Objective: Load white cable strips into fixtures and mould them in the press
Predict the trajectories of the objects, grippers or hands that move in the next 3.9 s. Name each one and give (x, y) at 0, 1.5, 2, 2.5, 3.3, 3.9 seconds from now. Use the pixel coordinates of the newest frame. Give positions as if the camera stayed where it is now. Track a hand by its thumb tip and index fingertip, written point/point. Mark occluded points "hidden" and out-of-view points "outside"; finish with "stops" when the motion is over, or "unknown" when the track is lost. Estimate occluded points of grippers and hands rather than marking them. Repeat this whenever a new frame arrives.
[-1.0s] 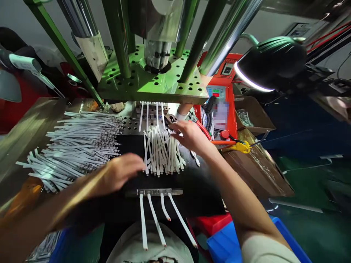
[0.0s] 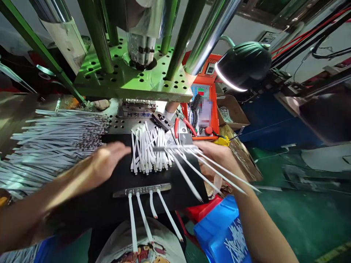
metal fixture bar: (175, 148) (139, 192) stops
white cable strip: (133, 223) (129, 117) (129, 119) stops
white cable strip: (170, 216) (151, 116) (151, 117) stops
white cable strip: (144, 218) (136, 113) (135, 117) stops
white cable strip: (152, 205) (143, 113) (144, 116) (145, 118) stops
right hand: (198, 152)/(190, 148) (150, 94)/(148, 91) (145, 99)/(141, 97) (184, 193)/(182, 181) (195, 197)/(180, 183) (164, 202)/(161, 188)

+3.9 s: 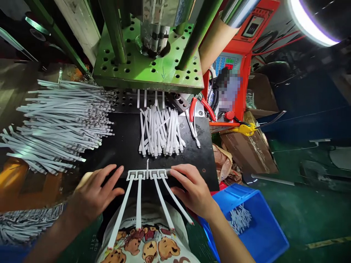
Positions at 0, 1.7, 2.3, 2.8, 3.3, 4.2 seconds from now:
metal fixture bar: (147, 174) (161, 175) (143, 181) (143, 181) (143, 181) (150, 175)
white cable strip: hidden hidden hidden hidden (110, 120) (175, 196)
left hand: (118, 186)/(123, 170) (131, 190)/(144, 179) (165, 145)/(149, 157) (69, 138)/(83, 139) (11, 123)/(23, 120) (146, 179)/(148, 180)
right hand: (173, 188)/(170, 174) (205, 169)/(200, 162) (171, 125)/(178, 135) (133, 127)/(132, 129) (131, 129)/(127, 132) (163, 179)/(155, 180)

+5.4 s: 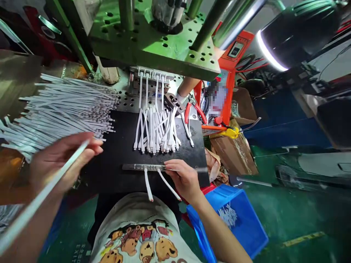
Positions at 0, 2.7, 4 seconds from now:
metal fixture bar: (155, 74) (159, 171) (143, 165)
metal fixture bar: (147, 168) (127, 136) hidden
white cable strip: (140, 92) (145, 198) (130, 148)
white cable strip: (163, 95) (188, 202) (164, 146)
white cable strip: (146, 92) (157, 197) (140, 147)
white cable strip: (157, 94) (172, 199) (154, 146)
white cable strip: (47, 191) (74, 180) (139, 95)
white cable strip: (197, 170) (126, 160) hidden
white cable strip: (169, 186) (117, 183) hidden
white cable strip: (148, 186) (88, 182) hidden
left hand: (99, 152)/(101, 141) (95, 138)/(106, 128) unknown
right hand: (169, 169)/(165, 170) (190, 176)/(177, 169) (163, 76)/(158, 76)

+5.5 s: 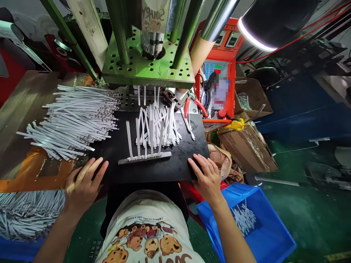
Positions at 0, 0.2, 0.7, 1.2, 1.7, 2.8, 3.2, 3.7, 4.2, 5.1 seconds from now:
metal fixture bar: (145, 158) (145, 158) (148, 162) (153, 159) (155, 158) (149, 160) (138, 160) (138, 160) (138, 160) (151, 159)
white cable strip: (129, 140) (129, 140) (130, 192) (120, 162) (142, 147) hidden hidden hidden hidden hidden
white cable strip: (161, 137) (161, 137) (170, 190) (175, 168) (175, 168) hidden hidden hidden hidden hidden
white cable strip: (138, 138) (138, 138) (140, 194) (134, 178) (140, 180) hidden hidden hidden hidden hidden
white cable strip: (152, 137) (152, 137) (156, 194) (150, 174) (150, 174) hidden hidden hidden hidden hidden
white cable strip: hidden hidden hidden hidden hidden hidden hidden hidden (129, 132) (167, 161)
left hand: (104, 176)/(107, 162) (110, 178)/(109, 162) (127, 162)/(129, 163) (130, 162)/(132, 167) (140, 168)/(141, 152) (141, 172)/(140, 177) (145, 131)/(139, 137) (85, 137)/(87, 138) (76, 128)/(81, 130) (144, 162)/(147, 161)
right hand: (198, 173)/(188, 159) (189, 174)/(186, 160) (167, 160)/(161, 160) (190, 123)/(182, 119) (205, 157)/(203, 150) (167, 152)/(168, 156) (161, 122)/(165, 123) (105, 127)/(109, 130) (148, 145)/(145, 147) (161, 162)/(153, 164)

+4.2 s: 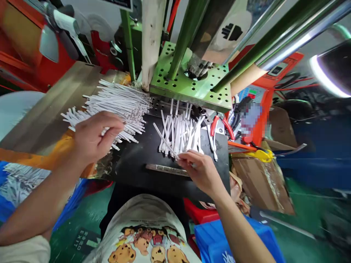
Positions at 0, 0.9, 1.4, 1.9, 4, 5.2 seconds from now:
metal fixture bar: (170, 170) (175, 172) (172, 171) (172, 171) (172, 171) (186, 97)
metal fixture bar: hidden hidden hidden (194, 91) (193, 95) (169, 176)
white cable strip: (175, 107) (175, 107) (175, 107) (175, 107) (179, 105) (172, 186)
white cable strip: hidden hidden hidden (198, 108) (209, 112) (208, 196)
white cable strip: hidden hidden hidden (193, 107) (203, 110) (200, 194)
white cable strip: hidden hidden hidden (184, 104) (189, 107) (181, 189)
white cable strip: (165, 141) (199, 181) (193, 184) (193, 184) (193, 184) (195, 112)
white cable strip: hidden (169, 185) (174, 187) (174, 187) (174, 187) (181, 110)
white cable strip: hidden hidden hidden (157, 133) (190, 197) (199, 117)
left hand: (123, 128)/(127, 130) (170, 173)/(173, 173) (146, 150)/(149, 148) unknown
right hand: (176, 157)/(173, 158) (185, 178)/(177, 177) (150, 139)/(150, 143) (179, 155)/(177, 157) (210, 102)/(206, 101) (203, 108)/(198, 101)

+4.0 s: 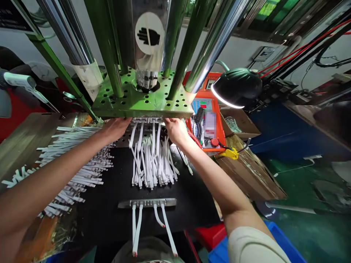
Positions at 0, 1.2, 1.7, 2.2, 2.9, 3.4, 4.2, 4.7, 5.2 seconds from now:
metal fixture bar: (148, 203) (144, 122) hidden hidden (143, 115) hidden hidden hidden hidden
metal fixture bar: (147, 121) (143, 211) (143, 211) (143, 211) (143, 211) (143, 211) (142, 211) (147, 209) (152, 207)
white cable strip: (133, 135) (123, 240) (123, 240) (123, 240) (123, 240) (123, 240) (124, 245) (131, 251) (138, 257)
white cable strip: (159, 136) (163, 235) (163, 235) (163, 235) (163, 235) (163, 235) (167, 244) (172, 248) (172, 248)
white cable strip: (154, 135) (155, 236) (155, 236) (155, 236) (155, 236) (155, 236) (159, 244) (165, 248) (165, 248)
white cable strip: (141, 135) (135, 238) (135, 238) (135, 238) (135, 238) (135, 238) (137, 243) (140, 243) (143, 243)
white cable strip: (157, 216) (151, 137) (150, 129) (149, 131) (148, 136) (148, 136) (148, 136) hidden hidden
white cable strip: (138, 230) (139, 138) (141, 130) (139, 131) (139, 133) (139, 133) (139, 133) hidden hidden
white cable strip: (169, 230) (157, 139) (155, 129) (154, 132) (152, 137) (152, 137) (152, 137) hidden hidden
left hand: (132, 122)/(136, 116) (127, 130)/(133, 124) unknown
right hand: (164, 122)/(162, 122) (161, 129)/(155, 124) (155, 109)/(156, 106) (151, 114)/(149, 113) (201, 215)/(186, 201) (198, 212)/(186, 200) (162, 209)/(156, 209) (173, 157)/(164, 155) (202, 197)/(197, 189)

